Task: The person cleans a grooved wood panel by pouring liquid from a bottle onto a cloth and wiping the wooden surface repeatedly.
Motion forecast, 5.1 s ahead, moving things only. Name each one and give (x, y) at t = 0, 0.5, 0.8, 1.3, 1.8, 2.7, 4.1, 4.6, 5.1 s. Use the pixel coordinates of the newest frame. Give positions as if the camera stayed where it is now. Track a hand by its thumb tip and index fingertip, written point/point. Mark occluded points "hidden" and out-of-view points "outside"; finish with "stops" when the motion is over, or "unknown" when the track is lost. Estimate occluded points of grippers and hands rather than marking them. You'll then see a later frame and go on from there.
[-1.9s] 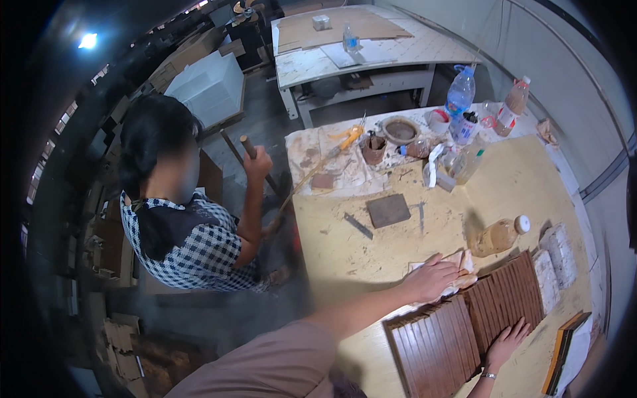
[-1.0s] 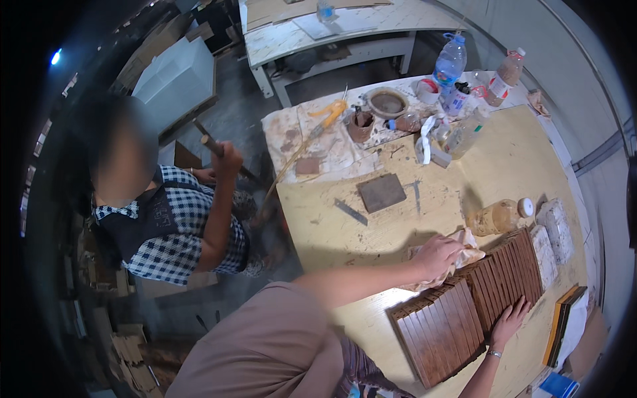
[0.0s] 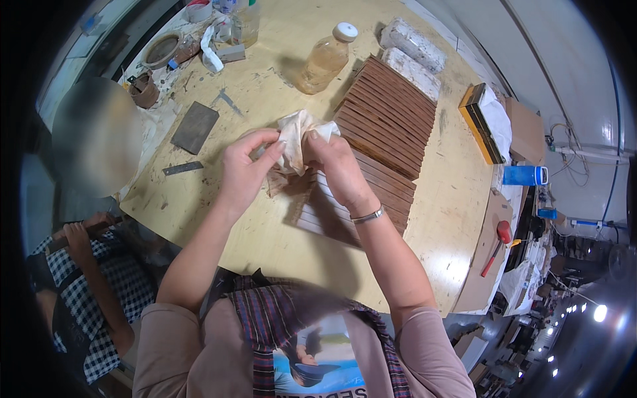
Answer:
stained white cloth: (294, 147) (302, 138) (305, 119) (303, 110) (312, 109) (254, 123) (289, 115) (287, 114) (295, 118)
white-capped bottle of yellowish liquid: (324, 61) (324, 61) (324, 61) (324, 61) (324, 61) (324, 61) (361, 57) (352, 56) (327, 59)
left hand: (280, 147)/(280, 138) (278, 133)/(276, 133) (223, 109)/(225, 116) (217, 90)/(213, 95) (229, 102)/(227, 100) (206, 119)/(199, 116) (284, 109)/(290, 84) (277, 112)/(284, 87) (291, 119)/(301, 93)
right hand: (310, 133)/(299, 151) (334, 122)/(318, 138) (396, 112)/(374, 109) (399, 95)/(389, 96) (426, 83)/(420, 74) (324, 132)/(324, 125) (307, 81)/(309, 80) (302, 76)/(302, 74) (320, 42)/(329, 37)

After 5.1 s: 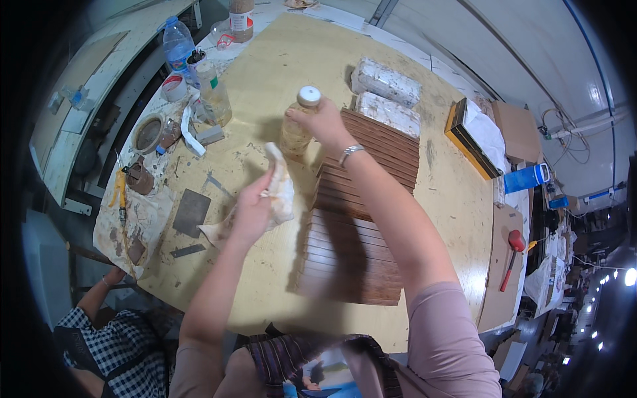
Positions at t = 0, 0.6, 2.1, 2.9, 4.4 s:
left hand: (275, 197)/(280, 168) (352, 208)/(361, 185) (271, 167)/(278, 168) (312, 175)/(310, 172) (327, 184)/(336, 176)
right hand: (287, 113)/(296, 104) (378, 208)/(396, 181) (387, 195)/(407, 179) stops

